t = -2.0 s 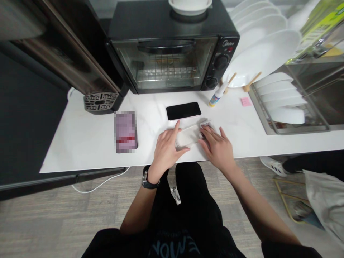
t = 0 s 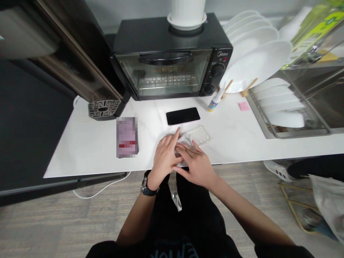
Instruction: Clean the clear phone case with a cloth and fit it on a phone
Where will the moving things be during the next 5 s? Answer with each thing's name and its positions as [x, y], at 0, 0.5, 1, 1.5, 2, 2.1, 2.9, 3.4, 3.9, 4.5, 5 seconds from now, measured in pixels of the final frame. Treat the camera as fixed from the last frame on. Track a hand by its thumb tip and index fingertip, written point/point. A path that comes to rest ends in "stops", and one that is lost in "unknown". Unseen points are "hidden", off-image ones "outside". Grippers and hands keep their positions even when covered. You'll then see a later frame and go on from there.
light grey cleaning cloth: [183, 145] [198, 133] [202, 135] [200, 136] [199, 138] [205, 134] [184, 141] [190, 138] [203, 132] [204, 132] [193, 140]
right hand: [180, 167]/[179, 147] [189, 155]/[190, 136] [199, 151]/[199, 136] [203, 150]/[199, 139] [202, 154]/[196, 144] [202, 148]/[199, 136] [181, 159]/[181, 141] [187, 153]/[187, 138] [196, 150]/[196, 136] [200, 148]/[196, 137] [197, 160]/[192, 147]

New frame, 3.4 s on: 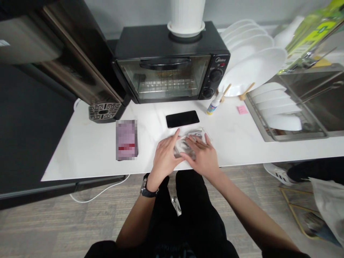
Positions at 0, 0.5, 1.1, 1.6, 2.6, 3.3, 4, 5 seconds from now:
light grey cleaning cloth: [190, 140] [202, 135] [203, 135] [193, 143] [183, 143] [195, 137] [188, 139] [204, 134]
right hand: [187, 156]/[187, 141] [196, 153]/[195, 138] [200, 150]/[196, 140] [197, 163]/[191, 150] [183, 161]/[182, 143] [191, 154]/[191, 138] [181, 161]/[185, 141] [196, 153]/[197, 137]

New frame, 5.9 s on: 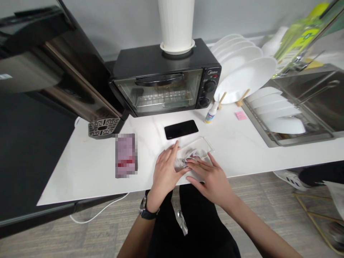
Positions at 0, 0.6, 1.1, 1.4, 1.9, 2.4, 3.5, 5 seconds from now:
light grey cleaning cloth: [191, 156] [200, 152] [199, 154] [188, 156] [197, 149] [200, 149] [189, 154] [185, 158]
right hand: [192, 179]/[187, 164] [199, 169]/[196, 155] [201, 169]/[196, 156] [186, 177]/[185, 158] [190, 168]/[190, 150] [199, 164]/[196, 150] [187, 171]/[185, 155] [189, 176]/[185, 158]

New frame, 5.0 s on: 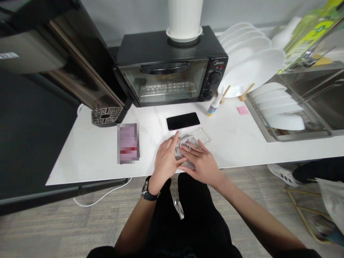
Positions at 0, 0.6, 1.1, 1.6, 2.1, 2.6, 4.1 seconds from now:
light grey cleaning cloth: [186, 146] [199, 138] [191, 143] [185, 147] [200, 134] [207, 130] [227, 139]
left hand: [189, 157]/[179, 133] [190, 158]/[181, 133] [188, 157]/[180, 133] [189, 157]/[181, 133] [190, 156]/[180, 131] [190, 156]/[182, 132] [189, 155]/[186, 143]
right hand: [188, 163]/[185, 146] [194, 159]/[191, 143] [190, 160]/[186, 145] [188, 163]/[185, 146] [195, 156]/[191, 142] [201, 155]/[196, 145] [243, 143]/[232, 135]

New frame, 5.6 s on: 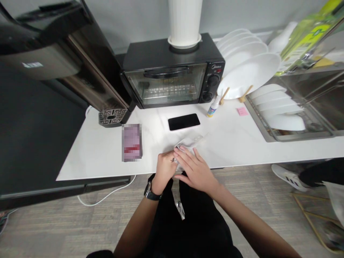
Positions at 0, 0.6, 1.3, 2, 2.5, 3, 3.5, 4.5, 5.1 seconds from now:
light grey cleaning cloth: [182, 153] [184, 148] [189, 148] [196, 140] [181, 150] [199, 139] [206, 136] [183, 150] [187, 149]
left hand: [177, 157]/[184, 158] [178, 157]/[183, 160] [179, 157]/[184, 158] [180, 156]/[185, 154] [178, 157]/[181, 161] [181, 156]/[187, 152] [182, 156]/[190, 151] [179, 156]/[181, 162] [180, 157]/[184, 159]
right hand: [179, 176]/[177, 154] [178, 178]/[176, 154] [182, 176]/[181, 153] [193, 163]/[189, 145] [174, 179]/[176, 155] [185, 164]/[195, 142] [200, 156]/[199, 138] [175, 179]/[175, 157] [181, 174]/[184, 151]

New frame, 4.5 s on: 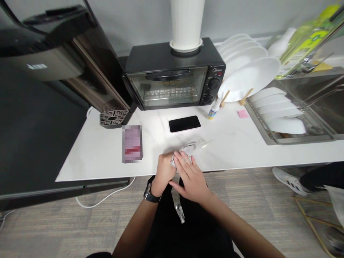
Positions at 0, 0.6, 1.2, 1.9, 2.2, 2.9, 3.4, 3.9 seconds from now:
light grey cleaning cloth: [184, 152] [188, 151] [181, 154] [181, 155] [210, 136] [205, 139] [191, 149] [181, 157]
left hand: [179, 158]/[181, 164] [181, 158]/[185, 161] [180, 158]/[183, 162] [179, 159]/[181, 165] [183, 158]/[189, 152] [182, 157]/[189, 151] [182, 159]/[186, 160] [180, 160]/[181, 165]
right hand: [176, 182]/[176, 159] [181, 176]/[185, 153] [180, 177]/[179, 157] [183, 176]/[174, 161] [207, 156]/[202, 138] [208, 160]/[202, 141] [201, 169]/[190, 151] [189, 179]/[176, 163]

